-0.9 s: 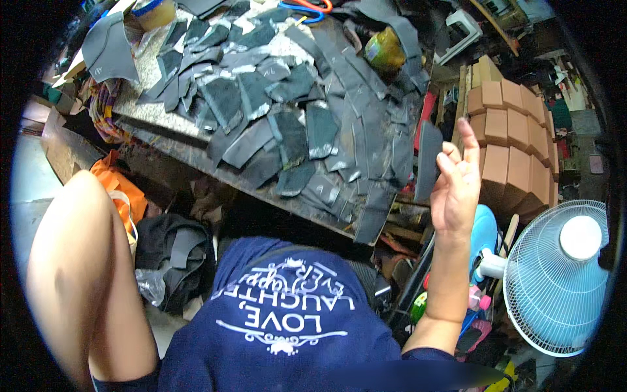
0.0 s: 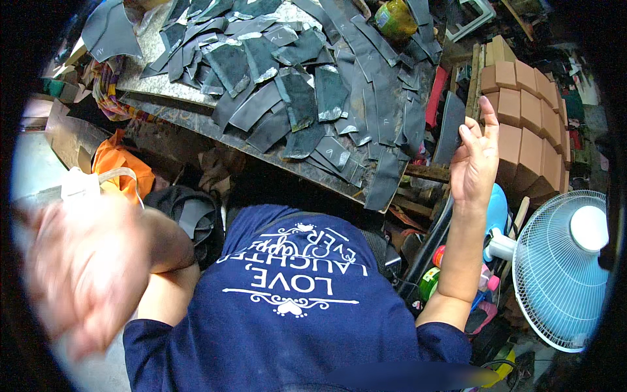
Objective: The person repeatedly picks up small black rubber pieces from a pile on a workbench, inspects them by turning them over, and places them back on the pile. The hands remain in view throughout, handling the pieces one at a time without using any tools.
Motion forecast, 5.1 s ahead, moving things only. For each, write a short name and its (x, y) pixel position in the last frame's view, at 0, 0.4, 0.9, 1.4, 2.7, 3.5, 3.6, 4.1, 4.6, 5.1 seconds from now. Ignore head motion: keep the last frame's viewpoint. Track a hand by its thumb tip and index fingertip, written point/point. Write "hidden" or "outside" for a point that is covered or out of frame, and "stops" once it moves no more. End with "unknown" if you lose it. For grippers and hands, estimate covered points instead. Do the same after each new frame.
gray-black curved rubber piece: (450, 127) (429, 131) (395, 100) (374, 83) (353, 45) (391, 73) (370, 74) (256, 85) (222, 76) (220, 41)
dark green-black rubber piece with pale edges: hidden hidden hidden (259, 7) (259, 7) (259, 7) (259, 7) (259, 7) (259, 7) outside
right hand: (462, 130)/(480, 97) (442, 128)/(461, 97) (406, 101)/(422, 58) (383, 80)/(386, 37) (371, 46)/(385, 21) (408, 74)/(427, 39) (389, 76)/(407, 34) (293, 49)/(280, 7) (293, 9)/outside outside

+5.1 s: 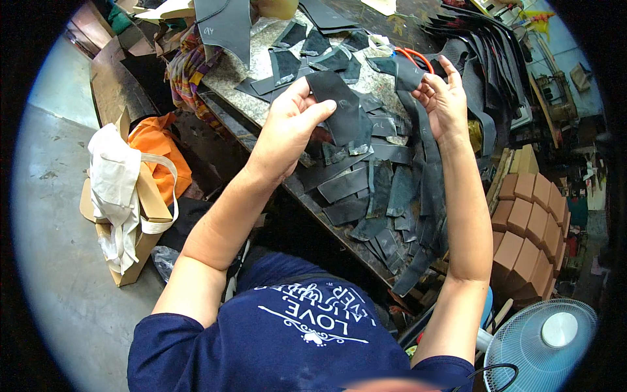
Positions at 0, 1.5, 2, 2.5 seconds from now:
gray-black curved rubber piece: (339, 106) (327, 88) (365, 51) (378, 65)
dark green-black rubber piece with pale edges: (400, 72) (381, 91) (418, 46) (434, 58)
dark green-black tapered rubber piece: hidden (385, 65) (400, 64) (412, 81)
left hand: (333, 102)/(340, 86) (325, 81)/(333, 72) (364, 48)/(362, 31) (387, 45)/(385, 33)
right hand: (425, 73)/(439, 59) (393, 75)/(401, 42) (422, 58)/(436, 35) (433, 71)/(446, 46)

